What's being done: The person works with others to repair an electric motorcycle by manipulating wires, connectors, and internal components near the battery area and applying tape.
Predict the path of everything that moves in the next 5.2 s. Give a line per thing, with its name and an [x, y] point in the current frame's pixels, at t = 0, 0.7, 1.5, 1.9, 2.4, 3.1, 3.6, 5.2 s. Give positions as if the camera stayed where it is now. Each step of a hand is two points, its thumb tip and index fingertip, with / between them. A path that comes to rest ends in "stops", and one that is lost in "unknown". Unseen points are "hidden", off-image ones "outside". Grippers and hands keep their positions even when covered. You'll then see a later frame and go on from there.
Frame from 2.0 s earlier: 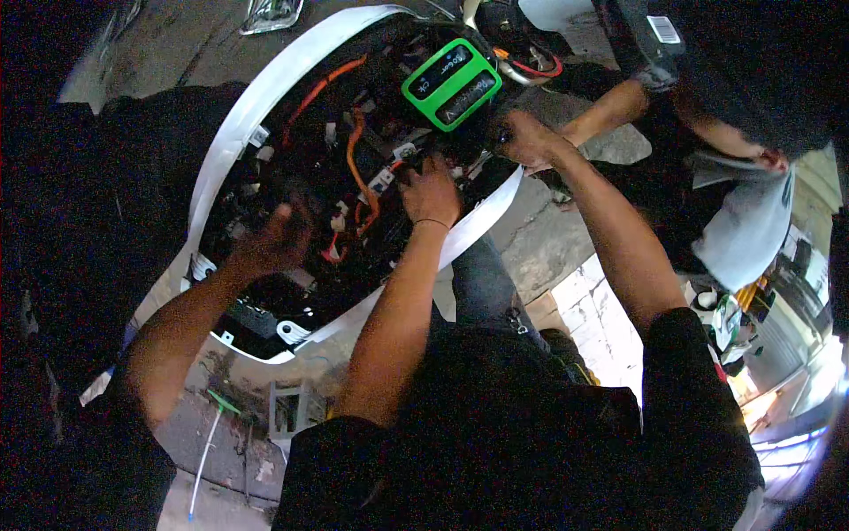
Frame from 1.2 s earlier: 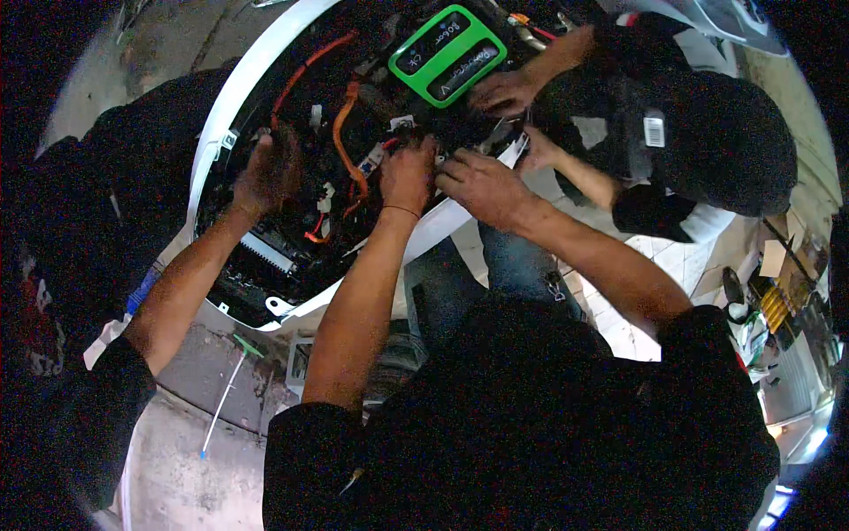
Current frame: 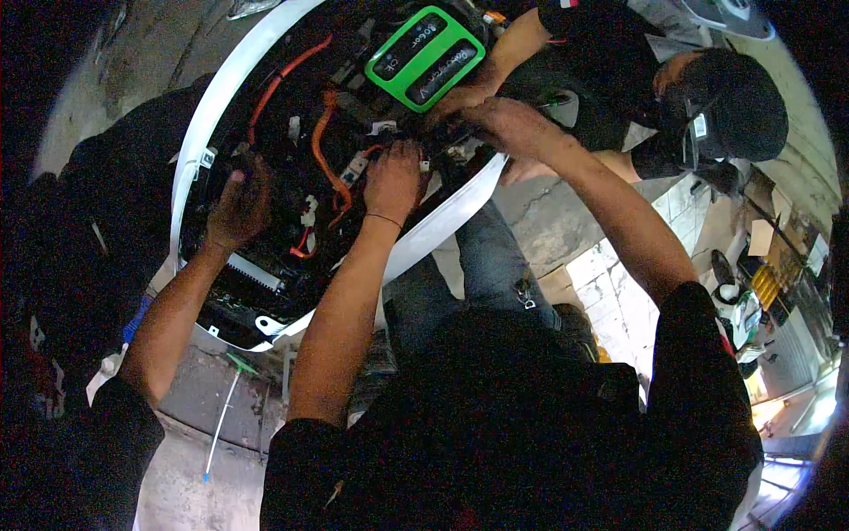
silver socket wrench: [459, 131] [429, 149] [462, 127] [458, 117] [424, 161] [432, 146] [417, 156] [430, 162]
white wire connector: [423, 165] [429, 163] [435, 161] [419, 165] [419, 163] [419, 159] [417, 145] [408, 155]
left hand: [412, 159]/[405, 148] [416, 160]/[415, 147] [418, 161]/[419, 146] [414, 165]/[411, 150] [409, 161]/[412, 146] [408, 158]/[416, 136] [409, 162]/[424, 142] [414, 164]/[412, 140]
right hand: [481, 135]/[458, 117] [443, 177]/[431, 164] [478, 105]/[479, 97] [452, 109]/[460, 99] [428, 176]/[430, 157] [428, 155]/[434, 140] [423, 188]/[416, 167] [435, 174]/[429, 155]

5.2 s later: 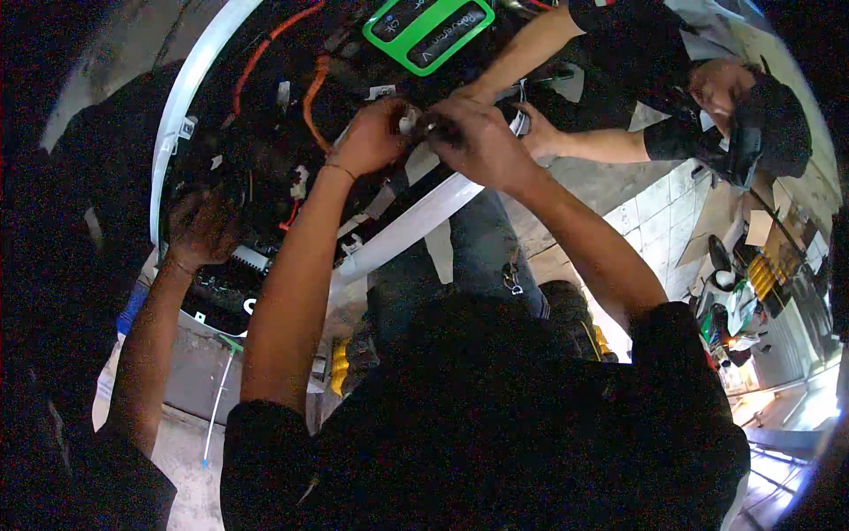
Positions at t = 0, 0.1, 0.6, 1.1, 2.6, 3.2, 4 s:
silver socket wrench: [431, 127] [432, 130] [466, 112] [452, 98] [445, 100] [420, 154] [435, 147]
white wire connector: [406, 122] [411, 113] [418, 100] [427, 99] [418, 111] [423, 109] [433, 107]
left hand: [412, 131]/[409, 106] [414, 129]/[407, 100] [415, 120]/[406, 87] [421, 128]/[420, 88] [424, 134]/[408, 99] [413, 123]/[421, 94] [415, 123]/[418, 88]
right hand: [437, 141]/[430, 120] [437, 145]/[428, 125] [484, 109]/[484, 97] [459, 88]/[452, 76] [456, 68]/[454, 77] [423, 161]/[422, 145] [442, 155]/[417, 137]

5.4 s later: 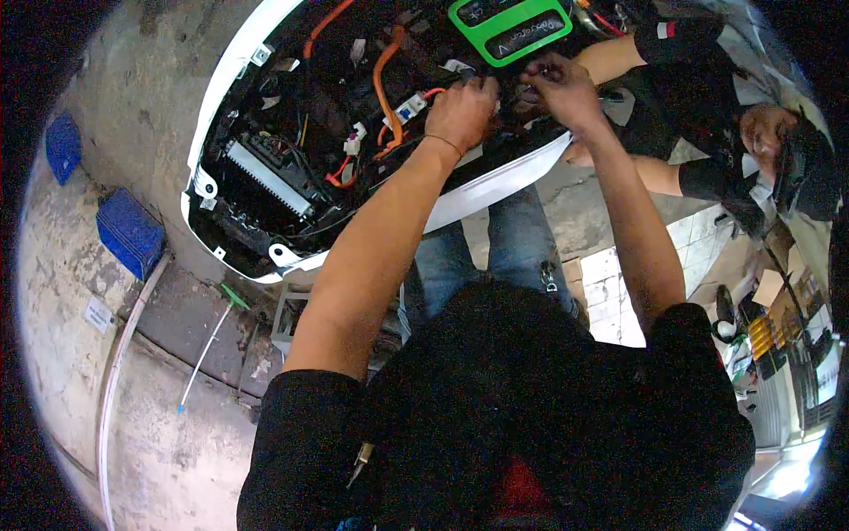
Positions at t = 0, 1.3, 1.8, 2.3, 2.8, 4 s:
silver socket wrench: [528, 82] [530, 100] [518, 103] [493, 128] [478, 150] [522, 116]
left hand: [482, 103]/[483, 91] [492, 123]/[479, 99] [490, 121]/[486, 98] [481, 120]/[489, 98] [476, 116]/[490, 98] [489, 121]/[492, 94]
right hand: [531, 78]/[531, 72] [553, 93]/[550, 90] [534, 83]/[527, 83] [504, 128]/[500, 113] [495, 151]/[483, 135] [532, 93]/[542, 84]

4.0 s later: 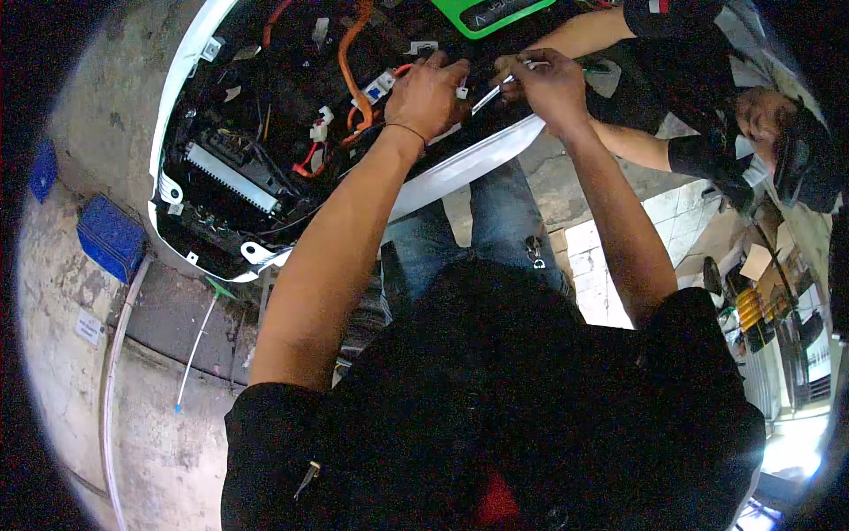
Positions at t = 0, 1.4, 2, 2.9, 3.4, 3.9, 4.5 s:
silver socket wrench: [497, 89] [538, 70] [557, 82] [502, 71] [475, 77] [491, 72] [502, 79]
white wire connector: [460, 93] [471, 90] [443, 83] [454, 82] [450, 90] [461, 94] [451, 90]
left hand: [462, 95]/[464, 67] [458, 86]/[458, 66] [464, 99]/[439, 75] [466, 93]/[444, 69] [456, 97]/[442, 78] [444, 94]/[441, 79] [454, 99]/[442, 74]
right hand: [508, 65]/[519, 55] [556, 58]/[564, 48] [584, 75]/[585, 66] [515, 57]/[521, 55] [486, 60]/[485, 73] [503, 56]/[496, 71] [514, 78]/[518, 70]

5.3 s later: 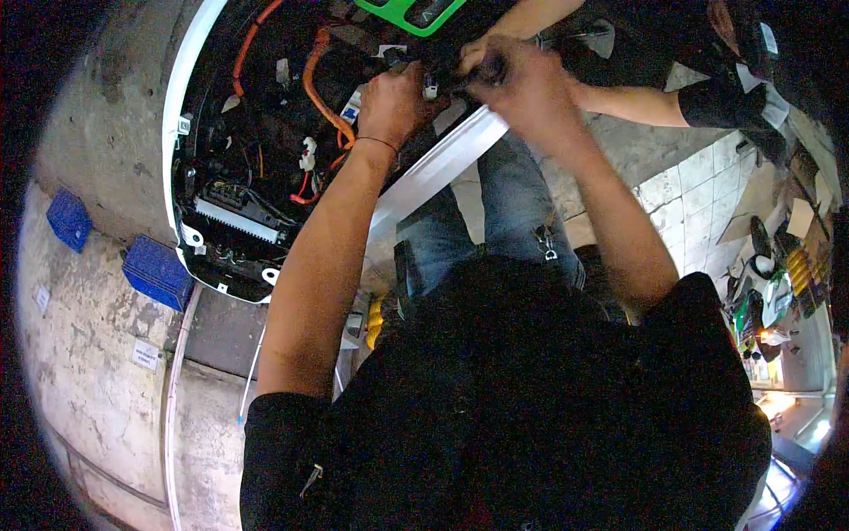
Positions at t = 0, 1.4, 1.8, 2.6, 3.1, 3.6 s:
silver socket wrench: [467, 80] hidden [452, 98] [455, 84] [457, 76] hidden
left hand: [438, 98]/[417, 79] [424, 97]/[413, 78] [425, 97]/[418, 78] [420, 97]/[413, 82] [433, 101]/[414, 82] [418, 99]/[413, 83]
right hand: [476, 89]/[488, 69] [455, 121]/[457, 106] [454, 111]/[464, 95] [461, 102]/[473, 92] [479, 60]/[474, 64] [467, 101]/[472, 92]

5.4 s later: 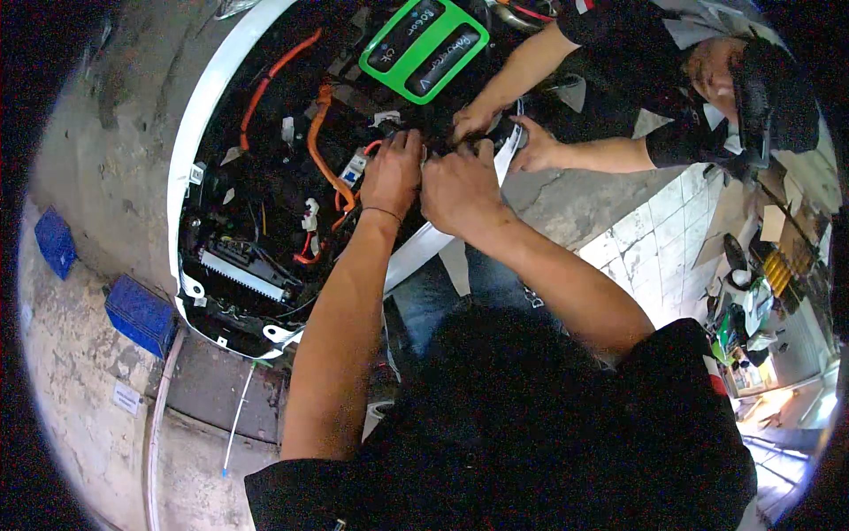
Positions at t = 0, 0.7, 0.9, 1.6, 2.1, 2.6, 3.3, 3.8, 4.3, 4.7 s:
silver socket wrench: hidden hidden hidden hidden hidden hidden [406, 85] [423, 142] [569, 232] [519, 126]
white wire connector: [424, 155] hidden hidden [411, 145] [409, 149] [372, 133] hidden hidden [392, 141] [394, 142]
left hand: [414, 155]/[412, 142] [397, 166]/[396, 140] [404, 162]/[407, 138] [419, 158]/[404, 134] [391, 157]/[379, 150] [383, 145]/[373, 107] [236, 170]/[216, 154] [265, 152]/[250, 133] [411, 152]/[399, 138] [416, 149]/[415, 126]
right hand: [431, 196]/[440, 184] [424, 200]/[425, 183] [423, 190]/[426, 170] [452, 196]/[452, 183] [446, 203]/[449, 182] [469, 218]/[474, 213] [411, 101]/[411, 101] [409, 159]/[414, 152] [568, 228]/[554, 224] [490, 129]/[479, 128]

